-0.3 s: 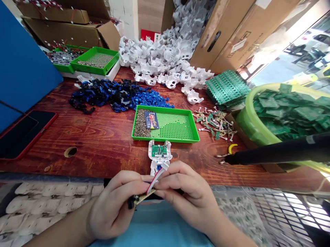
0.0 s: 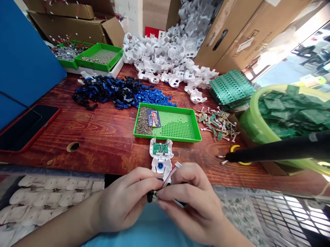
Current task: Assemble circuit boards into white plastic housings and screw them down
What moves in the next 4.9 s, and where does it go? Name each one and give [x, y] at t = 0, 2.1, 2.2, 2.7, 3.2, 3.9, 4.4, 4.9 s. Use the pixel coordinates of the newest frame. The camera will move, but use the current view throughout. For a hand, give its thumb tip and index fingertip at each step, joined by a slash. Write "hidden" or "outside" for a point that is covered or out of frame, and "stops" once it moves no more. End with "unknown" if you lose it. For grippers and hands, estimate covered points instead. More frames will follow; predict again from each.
white plastic housing with green board: [161, 156] [161, 156] [161, 156] [159, 162] [164, 177] [158, 197] [158, 195] [160, 192]
small circuit board with black bracket and ribbon cable: [161, 192] [172, 159] [173, 164] [170, 165] [188, 187] [190, 215] [162, 206] [162, 207]
right hand: [166, 201]/[161, 197] [174, 170]/[177, 159] [176, 172]/[176, 161] [173, 176]/[173, 162] [192, 201]/[187, 179] [194, 231]/[188, 201] [166, 218]/[165, 198] [169, 221]/[164, 201]

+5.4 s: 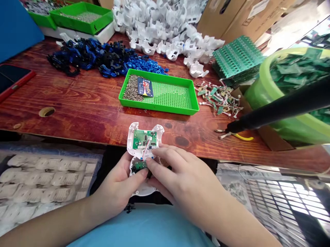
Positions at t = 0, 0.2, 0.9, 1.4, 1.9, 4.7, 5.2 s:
white plastic housing with green board: [144, 158] [144, 156] [147, 155] [145, 157] [148, 161] hidden [163, 125]
small circuit board with black bracket and ribbon cable: [141, 166] [142, 164] [146, 165] [145, 169] [146, 172] hidden [163, 138]
black electric screwdriver: [281, 108] [281, 108] [281, 108] [281, 108] [281, 108] [198, 52] [223, 46]
left hand: [146, 165]/[143, 139] [150, 162]/[147, 139] [149, 163]/[153, 145] [143, 172]/[150, 148] [143, 174]/[151, 148] unknown
right hand: [154, 175]/[147, 162] [154, 178]/[147, 161] [155, 168]/[155, 156] [151, 171]/[156, 164] [153, 175]/[153, 166] [219, 43]/[216, 56] unknown

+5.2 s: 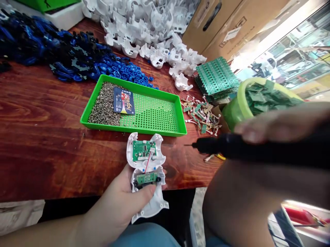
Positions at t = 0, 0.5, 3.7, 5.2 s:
left hand: [161, 180]/[156, 165] [159, 175]/[153, 160] [161, 175]/[158, 158] unknown

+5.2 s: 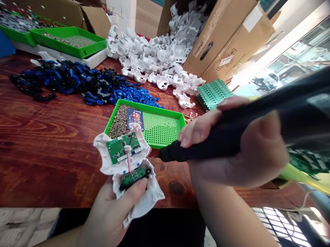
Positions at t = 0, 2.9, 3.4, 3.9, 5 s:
black electric screwdriver: [253, 128] hidden hidden hidden [224, 80]

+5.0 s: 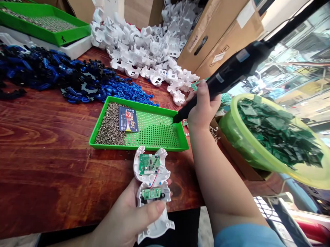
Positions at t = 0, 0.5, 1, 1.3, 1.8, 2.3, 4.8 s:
white plastic housing with green board: [153, 191] [153, 193] [152, 193] [152, 192] [152, 196] [156, 198] [157, 195]
small circuit board with black bracket and ribbon cable: [153, 194] [153, 196] [152, 198] [152, 198] [151, 200] [155, 201] [156, 200]
black electric screwdriver: [224, 77] [221, 78] [238, 103] hidden [266, 155] hidden hidden
left hand: [165, 197]/[163, 175] [170, 198]/[162, 177] [168, 199]/[161, 179] [163, 198]/[160, 179] [167, 200]/[156, 172] [168, 210]/[164, 183] [167, 201]/[165, 179]

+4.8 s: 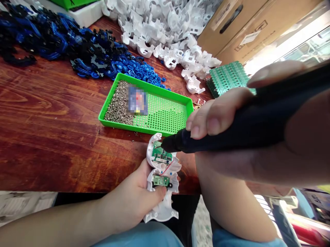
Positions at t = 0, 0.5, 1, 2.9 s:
left hand: [172, 183]/[172, 164] [172, 186]/[168, 160] [178, 192]/[175, 168] [181, 185]/[176, 156]

